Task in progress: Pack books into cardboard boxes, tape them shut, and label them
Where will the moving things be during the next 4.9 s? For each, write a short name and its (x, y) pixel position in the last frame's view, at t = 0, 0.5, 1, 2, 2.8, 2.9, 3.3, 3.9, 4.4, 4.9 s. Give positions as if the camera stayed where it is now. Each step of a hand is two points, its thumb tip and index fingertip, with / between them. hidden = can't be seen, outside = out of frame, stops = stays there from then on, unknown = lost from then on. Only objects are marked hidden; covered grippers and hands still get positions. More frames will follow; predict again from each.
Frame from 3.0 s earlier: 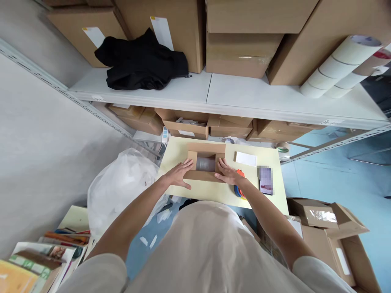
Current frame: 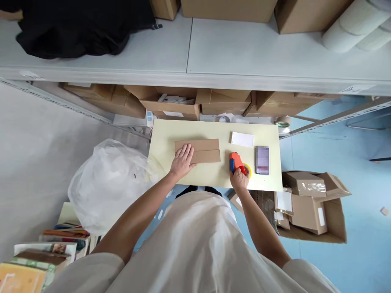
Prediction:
small cardboard box: (198, 151) (198, 157) (191, 161) (197, 159) (197, 157) (198, 157) (197, 157) (195, 157) stops
orange and blue tape dispenser: (239, 166) (209, 152) (210, 157) (205, 159) (216, 159) (231, 161) (233, 162) (231, 163) (241, 164) (239, 167)
left hand: (196, 164)/(193, 148) (196, 170)/(196, 154) (191, 150)/(197, 151) (178, 155)/(179, 154) (192, 172)/(187, 141) (192, 172)/(187, 141) (211, 179)/(206, 148) (214, 178)/(218, 159) (202, 163)/(193, 145) (175, 156)/(176, 155)
right hand: (232, 172)/(236, 172) (213, 145)/(224, 154) (212, 150)/(224, 157) (204, 152)/(215, 162) (216, 154)/(228, 162) (229, 156)/(241, 164) (234, 157)/(242, 164) (228, 158)/(233, 161) (238, 171)/(239, 170) (220, 177)/(227, 160)

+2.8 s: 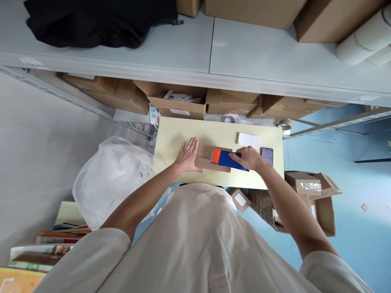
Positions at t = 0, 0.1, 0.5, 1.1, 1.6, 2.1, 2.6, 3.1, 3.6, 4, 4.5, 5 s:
small cardboard box: (208, 157) (208, 157) (206, 157) (202, 157) (205, 155) (200, 156) (202, 155) (197, 155) (198, 155) (198, 153) stops
orange and blue tape dispenser: (229, 160) (242, 161) (242, 162) (239, 164) (247, 164) (245, 167) (245, 167) (245, 167) (245, 167) (245, 166) (237, 164) (241, 166)
left hand: (202, 172)/(198, 141) (202, 172)/(198, 141) (221, 178)/(217, 148) (223, 177)/(227, 159) (213, 163)/(204, 145) (185, 156)/(185, 154) (191, 161)/(188, 159) (182, 148)/(181, 155) (185, 153)/(182, 149) (205, 158)/(203, 141) (218, 166)/(219, 144) (248, 147)/(242, 145)
right hand: (230, 155)/(240, 162) (242, 157)/(252, 165) (243, 158)/(250, 165) (237, 159)/(241, 162) (245, 171)/(246, 170) (228, 177)/(236, 160) (221, 164)/(224, 154) (214, 164)/(212, 157) (214, 163)/(215, 154) (231, 169)/(238, 162) (236, 166)/(238, 167) (254, 166)/(249, 167)

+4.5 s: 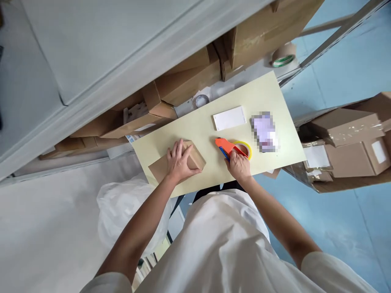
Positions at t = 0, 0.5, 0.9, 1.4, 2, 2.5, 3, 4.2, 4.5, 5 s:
orange and blue tape dispenser: (232, 150) (228, 161) (228, 167) (229, 173) (220, 156) (227, 171) (219, 177) (221, 159) (206, 159) (200, 143)
left hand: (201, 172)/(192, 146) (212, 147)/(211, 142) (219, 155)/(218, 155) (211, 155)/(214, 160) (211, 141)/(205, 143) (199, 140)/(193, 138) (189, 148)/(190, 138) (182, 158)/(183, 141) (180, 154)/(175, 140) (179, 152)/(176, 134)
right hand: (226, 159)/(231, 157) (236, 163)/(234, 163) (235, 172)/(233, 169) (235, 182)/(236, 181) (229, 159)/(232, 165) (231, 160)/(228, 170) (223, 168)/(219, 176) (222, 143)/(217, 150) (209, 145)/(207, 149) (202, 149)/(199, 133)

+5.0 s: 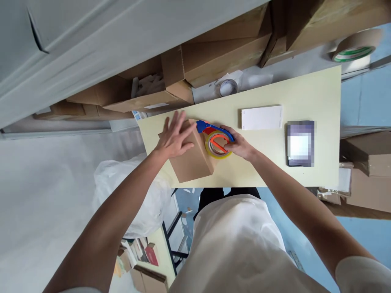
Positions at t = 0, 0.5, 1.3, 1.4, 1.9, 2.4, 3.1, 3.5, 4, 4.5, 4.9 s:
orange and blue tape dispenser: (216, 138) (226, 156) (233, 148) (233, 148) (229, 190) (228, 146) (225, 196) (231, 153) (231, 162) (224, 186) (261, 213)
left hand: (192, 145)/(193, 122) (197, 145)/(196, 130) (199, 159)/(192, 134) (200, 160)/(195, 135) (199, 159)/(194, 135) (197, 161)/(191, 136) (202, 155)/(198, 131) (185, 164)/(169, 145) (200, 157)/(191, 135) (201, 156)/(191, 134) (177, 168)/(168, 151)
right hand: (221, 148)/(220, 127) (234, 168)/(227, 145) (239, 160)/(236, 137) (239, 162)/(236, 138) (231, 202)/(237, 180) (233, 160)/(232, 138) (228, 209)/(233, 188) (238, 164)/(237, 147) (237, 175)/(235, 154) (235, 185)/(222, 170) (284, 244)/(277, 206)

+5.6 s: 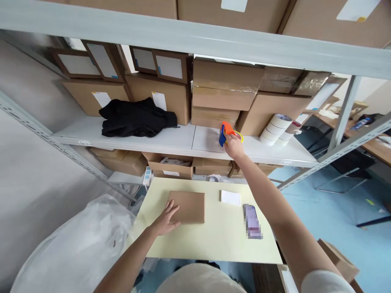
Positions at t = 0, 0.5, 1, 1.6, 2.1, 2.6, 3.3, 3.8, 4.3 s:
small cardboard box: (186, 208) (186, 208) (185, 206) (195, 216) (193, 212) stops
white shipping label: (230, 198) (230, 198) (230, 198) (230, 198) (230, 198) (230, 198) (231, 197) (225, 189) (217, 186)
left hand: (178, 223)/(178, 207) (177, 226)/(178, 206) (170, 222)/(170, 213) (177, 215)/(177, 218) (175, 214)/(175, 211) (205, 205)/(205, 194) (223, 202)/(221, 200) (219, 184)/(218, 183) (227, 187)/(226, 191)
right hand: (225, 144)/(223, 135) (223, 160)/(224, 148) (199, 234)/(202, 213) (213, 220)/(211, 219) (213, 224)/(212, 216) (229, 212)/(226, 204) (234, 207)/(228, 205) (230, 192)/(230, 184) (227, 189)/(225, 191)

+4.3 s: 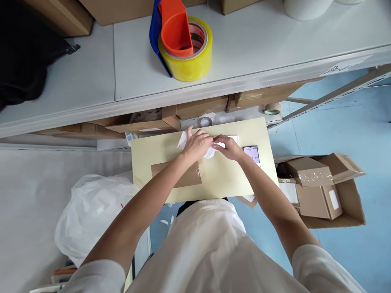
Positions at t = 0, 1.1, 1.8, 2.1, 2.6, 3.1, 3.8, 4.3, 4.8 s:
white shipping label: (197, 145) (196, 143) (191, 187) (159, 216) (137, 249) (132, 262) (107, 256) (117, 248) (134, 222)
left hand: (212, 142)/(213, 146) (202, 132)/(201, 135) (183, 189)/(187, 176) (149, 220)/(156, 208) (122, 262)/(140, 241) (118, 275)/(133, 258) (126, 273)/(137, 267) (133, 268)/(141, 264) (141, 235)/(145, 235)
right hand: (213, 145)/(212, 146) (227, 147)/(221, 142) (201, 181)/(205, 164) (174, 218)/(177, 201) (137, 253)/(131, 244) (140, 262)/(133, 253) (127, 278)/(128, 268) (139, 268)/(142, 255) (168, 240)/(172, 235)

